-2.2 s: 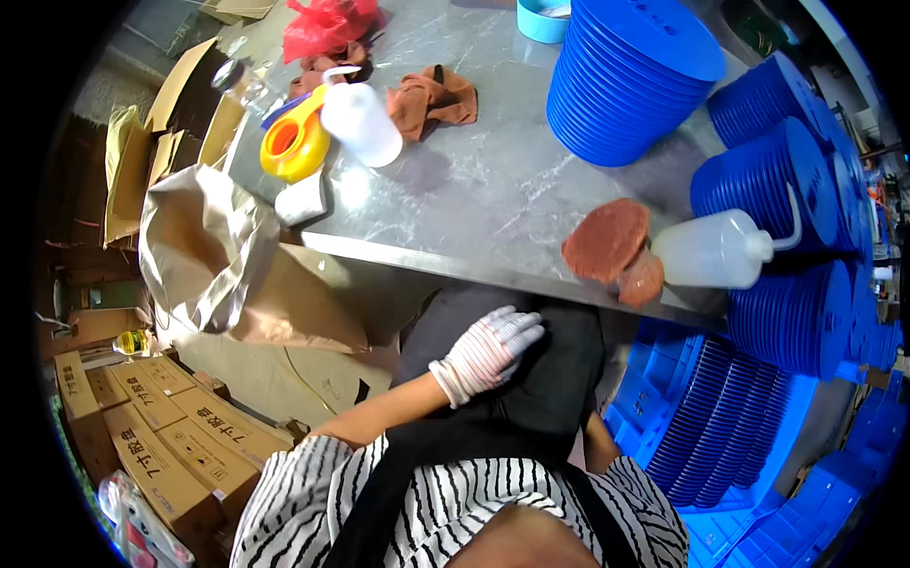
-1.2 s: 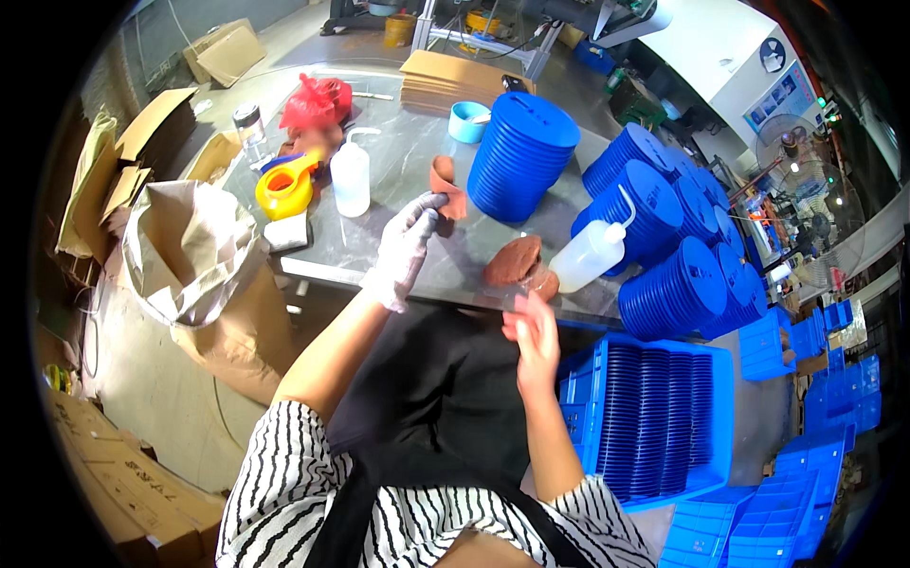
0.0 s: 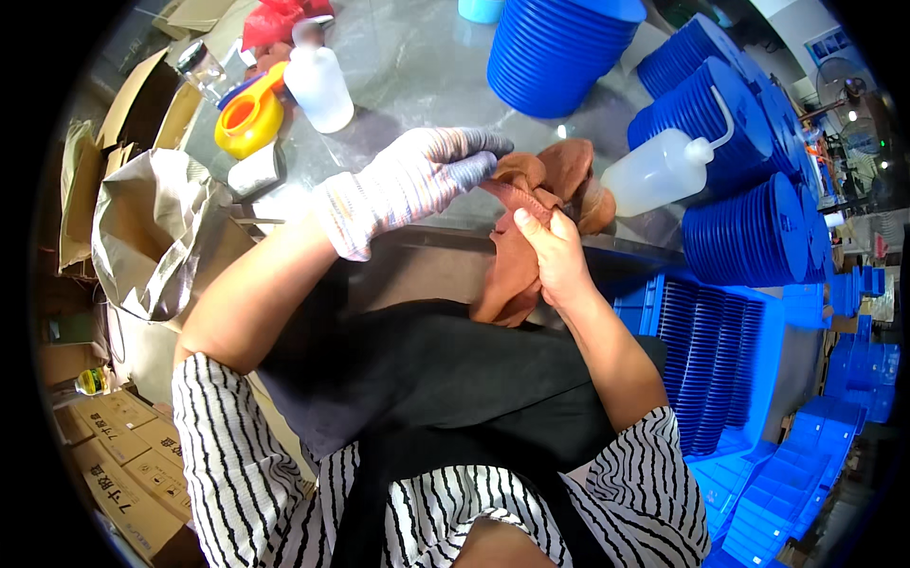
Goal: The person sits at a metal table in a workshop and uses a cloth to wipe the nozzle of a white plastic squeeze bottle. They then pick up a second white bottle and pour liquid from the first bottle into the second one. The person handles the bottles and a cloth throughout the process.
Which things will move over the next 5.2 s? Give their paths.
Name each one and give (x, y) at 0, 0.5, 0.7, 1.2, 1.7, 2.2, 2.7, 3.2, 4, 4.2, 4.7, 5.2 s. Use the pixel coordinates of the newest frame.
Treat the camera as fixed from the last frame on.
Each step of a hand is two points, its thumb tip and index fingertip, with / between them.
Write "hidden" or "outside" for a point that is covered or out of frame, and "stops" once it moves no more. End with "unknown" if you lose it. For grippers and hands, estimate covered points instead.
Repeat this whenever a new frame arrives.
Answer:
loose brown cloth: (515, 241) (475, 245) (484, 249) (501, 254) (480, 196) (513, 184) (522, 244) (593, 225) (413, 80) (372, 44) stops
left hand: (491, 166)/(502, 152) (478, 198)/(473, 203) (469, 194)/(449, 226) (463, 211)/(457, 175) (498, 206)/(497, 205) (506, 216)/(495, 174) (478, 276)/(488, 234) (560, 257)/(563, 212) (506, 241)/(527, 182) (491, 211)/(500, 136) (491, 237)/(489, 221) (519, 264)/(524, 247)
right hand: (521, 207)/(504, 193) (508, 254)/(495, 246) (522, 253)/(520, 260) (536, 252)/(523, 224) (487, 244)/(479, 185) (542, 255)/(535, 200) (648, 244)/(559, 192) (502, 231)/(500, 202) (413, 60)/(428, 41) (430, 77)/(453, 56) (594, 233)/(623, 207) (562, 215)/(592, 179)

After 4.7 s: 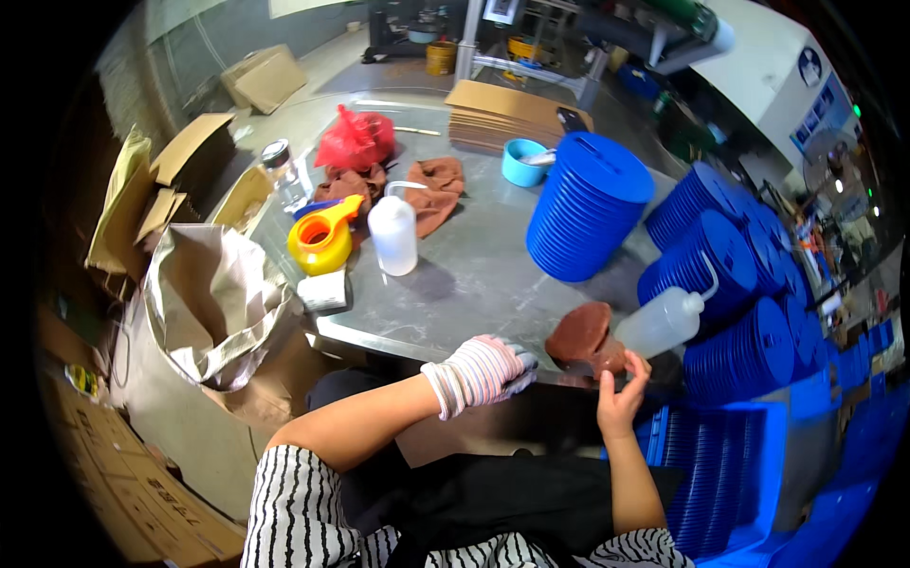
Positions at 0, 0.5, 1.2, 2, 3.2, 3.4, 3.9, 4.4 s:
brown cloth-covered pad with handle: (586, 339) (585, 336) (544, 296) (504, 264) (467, 246) (456, 254) (468, 288) (472, 312)
large white squeeze bottle: (658, 324) (658, 324) (658, 324) (611, 344) (596, 244) (598, 250) (602, 341) (557, 415)
left hand: (525, 377)/(523, 364) (544, 399)/(548, 385) (542, 328)/(543, 295) (499, 270)/(499, 243) (482, 283)/(477, 270) (485, 279)/(476, 250) (474, 301)/(470, 268) (464, 322)/(473, 287)
right hand: (605, 373)/(630, 351) (580, 359)/(606, 328) (625, 355)/(672, 343) (584, 370)/(632, 327) (617, 295)/(603, 188) (621, 305)/(599, 191) (591, 362)/(597, 284) (575, 393)/(549, 392)

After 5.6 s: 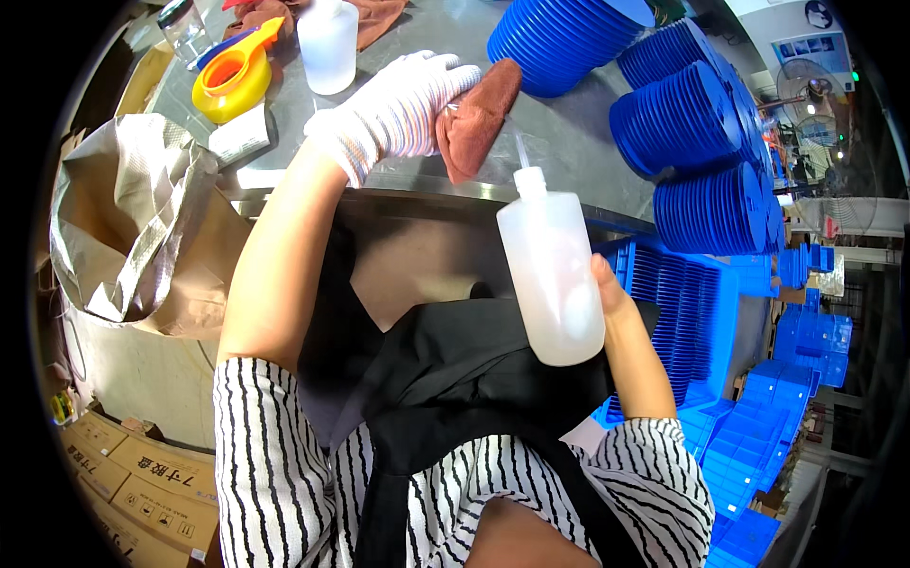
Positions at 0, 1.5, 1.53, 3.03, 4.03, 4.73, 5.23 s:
brown cloth-covered pad with handle: (475, 119) (605, 52) (620, 52) (486, 53) (351, 258) (366, 271) (388, 274)
large white squeeze bottle: (552, 275) (599, 161) (595, 142) (550, 135) (467, 172) (483, 183) (512, 209)
left hand: (448, 127)/(468, 91) (591, 48)/(618, 12) (593, 49)/(618, 13) (466, 63)/(479, 13) (353, 238)/(352, 207) (370, 259)/(369, 234) (408, 291)/(392, 251)
right hand: (596, 259)/(533, 251) (566, 204)/(632, 136) (562, 195)/(627, 135) (518, 179)/(594, 111) (492, 204)/(460, 131) (494, 202)/(473, 175) (539, 221)/(495, 208)

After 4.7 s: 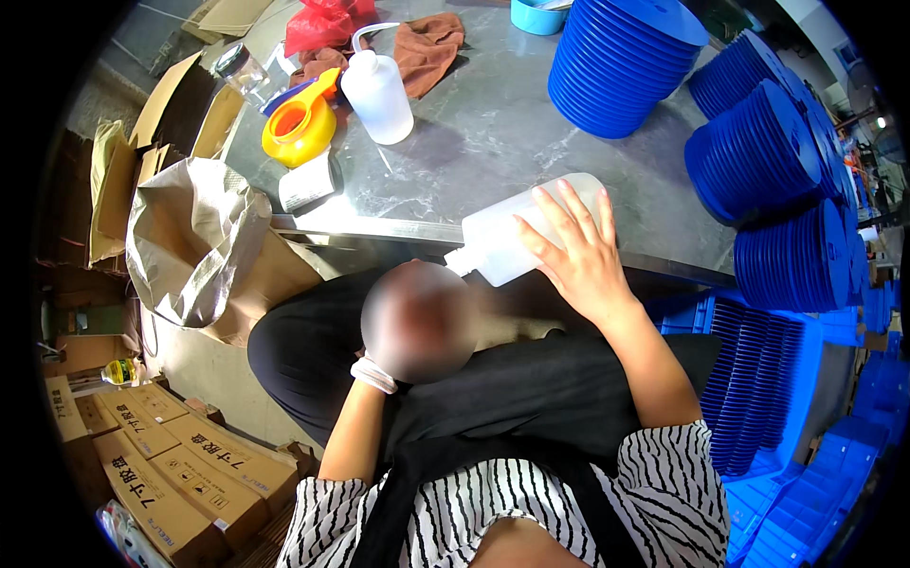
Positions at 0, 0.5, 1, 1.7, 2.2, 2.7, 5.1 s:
brown cloth-covered pad with handle: (419, 312) (444, 316) (474, 318) (494, 328) (493, 325) (487, 321) (480, 312)
large white squeeze bottle: (529, 230) (568, 257) (619, 251) (604, 259) (617, 267) (619, 280) (595, 233)
left hand: (424, 301)/(425, 276) (462, 336)/(450, 293) (471, 328)/(463, 308) (493, 339)/(490, 310) (499, 345)/(493, 316) (507, 345)/(506, 307) (505, 339)/(498, 305)
right hand: (544, 250)/(514, 222) (594, 272)/(553, 255) (624, 288)/(609, 249) (605, 311)/(605, 257) (598, 318)/(611, 260) (590, 331)/(613, 259) (603, 280)/(602, 231)

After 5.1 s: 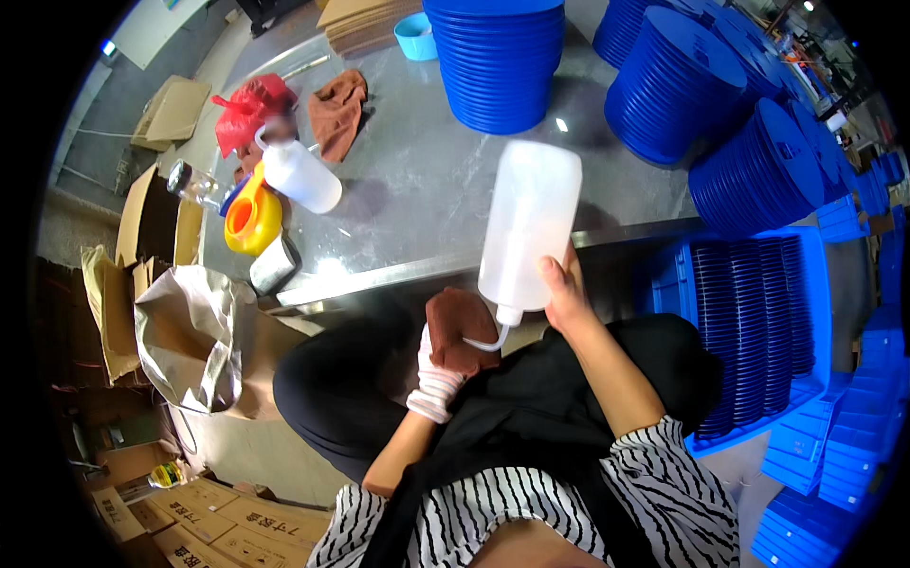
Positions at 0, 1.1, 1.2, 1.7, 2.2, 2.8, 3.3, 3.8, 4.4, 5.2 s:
brown cloth-covered pad with handle: (461, 331) (443, 323) (445, 326) (433, 336) (439, 328) (447, 317) (455, 313) (474, 333) (427, 233) (458, 232)
large white squeeze bottle: (529, 227) (520, 262) (522, 263) (495, 291) (469, 342) (540, 304) (556, 261) (538, 263) (557, 176) (612, 146)
left hand: (490, 348)/(476, 319) (490, 335)/(476, 317) (489, 333)/(476, 316) (455, 324)/(450, 297) (472, 343)/(464, 304) (492, 324)/(468, 301) (467, 311)/(455, 296) (465, 330)/(457, 307) (407, 229)/(408, 196) (459, 254)/(456, 218)
right hand: (544, 269)/(540, 221) (517, 341)/(531, 243) (516, 342)/(528, 244) (499, 375)/(510, 262) (481, 389)/(495, 291) (508, 374)/(508, 299) (545, 346)/(558, 255) (533, 333)/(554, 242) (538, 321)/(556, 151) (593, 251)/(601, 147)

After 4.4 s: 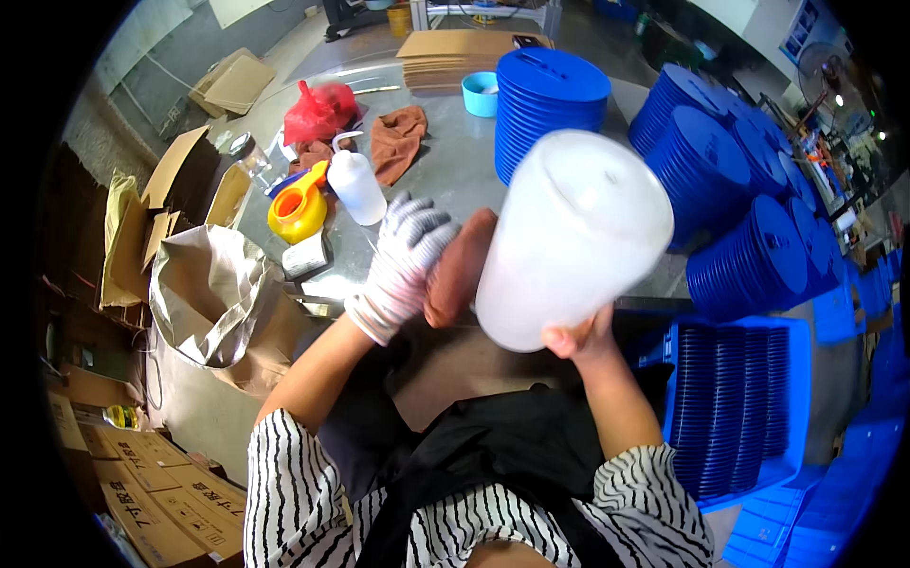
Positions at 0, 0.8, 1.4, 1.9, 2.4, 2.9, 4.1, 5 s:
brown cloth-covered pad with handle: (458, 267) (479, 276) (480, 301) (488, 296) (483, 294) (489, 306) (488, 253) (488, 258)
large white squeeze bottle: (572, 239) (617, 225) (571, 221) (606, 228) (612, 227) (574, 222) (596, 201) (618, 218)
left hand: (442, 260)/(451, 233) (475, 294)/(480, 263) (476, 305)/(480, 273) (487, 307)/(490, 272) (480, 303)/(478, 268) (482, 303)/(482, 268) (488, 268)/(476, 244) (462, 240)/(479, 237)
right hand: (539, 338)/(574, 222) (588, 301)/(609, 226) (579, 270)/(578, 212) (607, 273)/(599, 210) (608, 271)/(606, 211) (585, 256)/(586, 209) (601, 247)/(610, 198) (611, 254)/(623, 209)

